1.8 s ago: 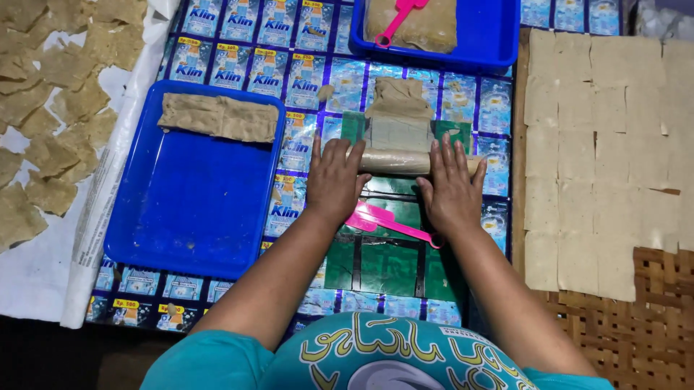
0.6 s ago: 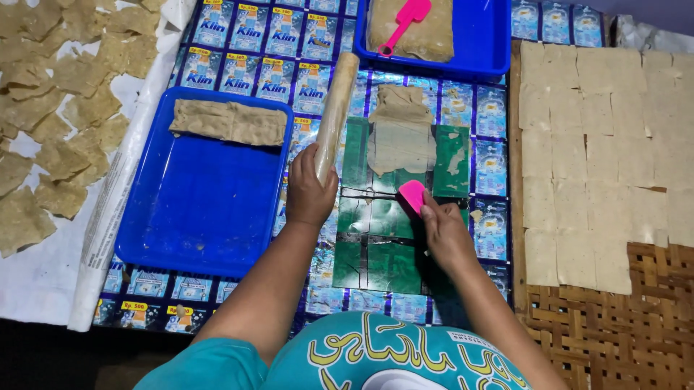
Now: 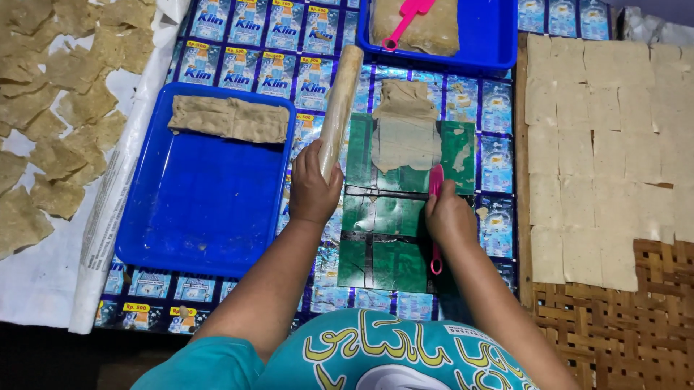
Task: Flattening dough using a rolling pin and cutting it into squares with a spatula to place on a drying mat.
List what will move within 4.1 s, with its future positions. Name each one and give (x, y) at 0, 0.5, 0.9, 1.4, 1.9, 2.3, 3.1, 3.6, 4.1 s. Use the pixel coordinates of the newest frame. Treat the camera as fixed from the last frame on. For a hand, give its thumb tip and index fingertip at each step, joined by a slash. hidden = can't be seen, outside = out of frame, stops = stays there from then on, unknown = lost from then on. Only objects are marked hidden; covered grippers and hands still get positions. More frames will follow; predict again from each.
pink spatula: (436, 211) (439, 188) (440, 164) (403, 203) (387, 199) (389, 172) (477, 150) (480, 159) (444, 150)
right hand: (433, 198)/(444, 194) (435, 174)/(446, 172) (437, 149)/(449, 147) (400, 189)/(409, 185) (385, 185)/(394, 182) (387, 156)/(396, 154) (468, 152)/(467, 151) (470, 161)/(467, 161) (433, 153)/(433, 154)

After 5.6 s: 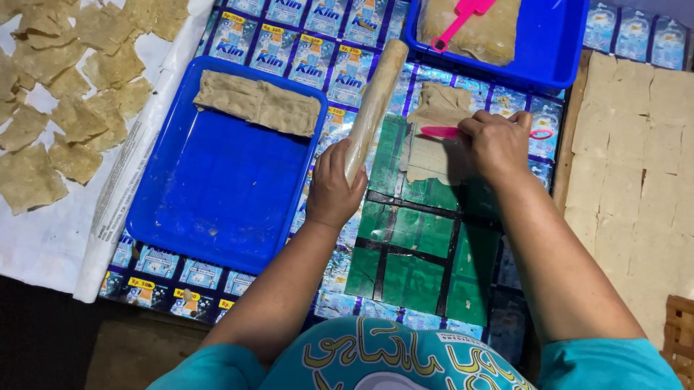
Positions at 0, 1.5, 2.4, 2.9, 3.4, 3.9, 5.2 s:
pink spatula: (477, 133) (505, 161) (484, 229) (424, 220) (510, 230) stops
left hand: (362, 168)/(350, 142) (363, 170)/(353, 144) (363, 171)/(351, 144) (364, 171)/(352, 144) (371, 179)/(360, 154) (455, 187)/(459, 167) (408, 115)/(417, 97)
right hand: (464, 135)/(465, 135) (509, 164)/(504, 153) (483, 219)/(478, 223) (433, 228)/(418, 200) (514, 237)/(491, 215) (516, 237)/(503, 221) (504, 236)/(494, 220)

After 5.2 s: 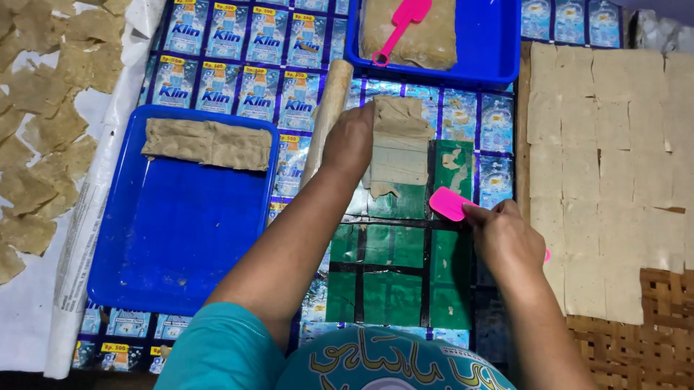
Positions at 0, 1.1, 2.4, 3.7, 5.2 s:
pink spatula: (479, 220) (471, 205) (472, 210) (472, 210) (463, 198)
thin dough square: (399, 163) (382, 158) (678, 287) outside (667, 310)
left hand: (367, 125)/(372, 106) (385, 154)/(381, 150) (476, 291)/(483, 257) (476, 295)/(483, 259) (372, 224)/(379, 204)
right hand: (476, 230)/(465, 216) (468, 210)/(457, 204) outside outside (463, 205)/(462, 190)

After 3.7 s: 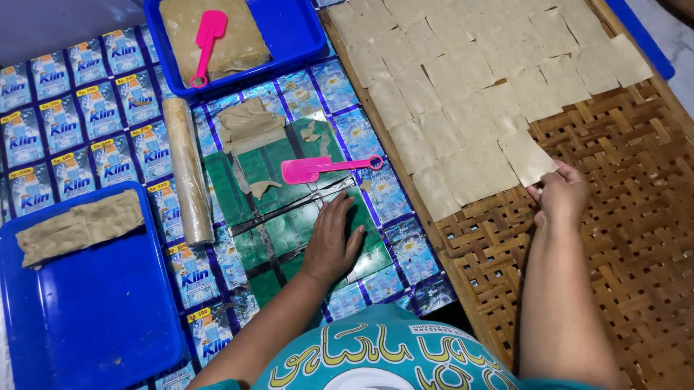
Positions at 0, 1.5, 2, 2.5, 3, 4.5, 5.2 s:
plastic-wrapped rolling pin: (186, 170) (186, 170) (186, 170) (186, 170) (186, 170) (254, 142) (261, 148)
pink spatula: (327, 167) (323, 161) (325, 123) (286, 115) (296, 130) hidden hidden
small folded lump of dough: (250, 125) (250, 125) (258, 126) (248, 127) (265, 142) (252, 138) (252, 138)
thin dough square: (527, 157) (495, 171) stops
left hand: (363, 229)/(352, 199) (258, 216)/(253, 197) (253, 149)/(222, 127) (249, 140)/(215, 119) (263, 153)/(231, 136) (238, 136)/(228, 138) (212, 136)/(213, 139)
right hand: (550, 178)/(553, 166) (341, 169)/(334, 158) (335, 130)/(345, 134) (299, 125)/(309, 124) (308, 140)/(318, 139) (278, 111)/(296, 117) (281, 119)/(290, 119)

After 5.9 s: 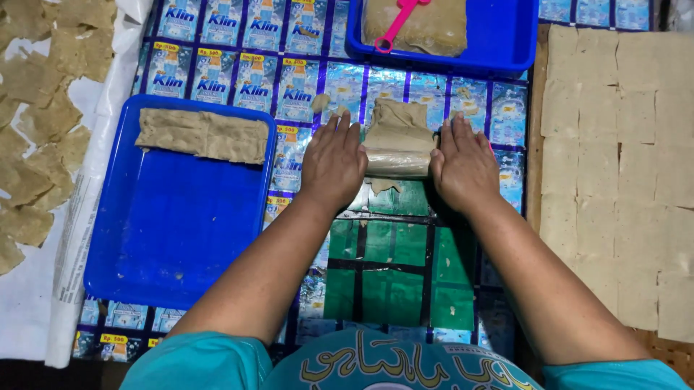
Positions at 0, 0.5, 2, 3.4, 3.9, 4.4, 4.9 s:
plastic-wrapped rolling pin: (398, 163) (405, 129) (396, 165) (401, 184) (397, 164) (400, 121) (405, 194)
left hand: (361, 147)/(357, 125) (358, 109)/(355, 71) (359, 144)/(352, 126) (359, 175)/(354, 148) (362, 150)/(353, 126) (362, 90)/(345, 56) (357, 193)/(355, 162)
right hand: (435, 152)/(446, 122) (442, 109)/(452, 68) (421, 151)/(443, 117) (424, 176)/(450, 139) (419, 155)/(445, 122) (426, 87)/(454, 48) (420, 204)/(452, 162)

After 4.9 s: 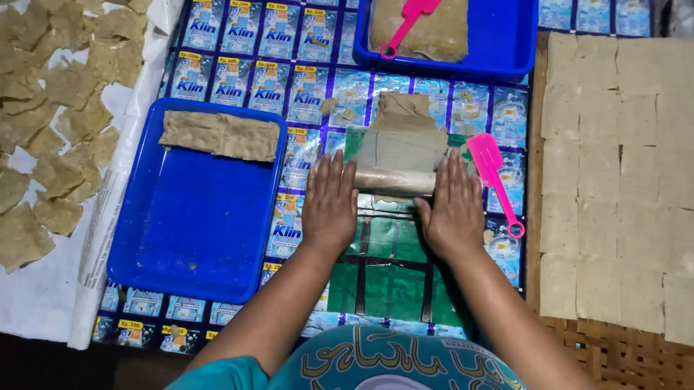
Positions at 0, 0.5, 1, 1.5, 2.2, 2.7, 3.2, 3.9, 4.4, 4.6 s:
plastic-wrapped rolling pin: (395, 182) (381, 183) (335, 143) (333, 140) (335, 140) (335, 143) (332, 147) (332, 142) (338, 139) (339, 141)
pink spatula: (496, 181) (487, 169) (489, 193) (442, 233) (447, 185) (419, 223) (388, 249) (392, 203) (411, 174) (475, 172)
left hand: (356, 190)/(353, 161) (362, 222)/(340, 195) (336, 206)/(318, 178) (334, 203)/(318, 176) (337, 203)/(319, 176) (337, 205)/(319, 178) (338, 208)/(318, 182) (339, 206)/(320, 178) stops
right hand: (415, 200)/(444, 160) (473, 178)/(498, 166) (487, 181)/(497, 181) (438, 212)/(449, 213) (447, 164)/(458, 166) (413, 202)/(425, 198) (382, 229)/(393, 225) (387, 181)/(399, 181) (400, 154)/(414, 152) (457, 172)/(461, 157)

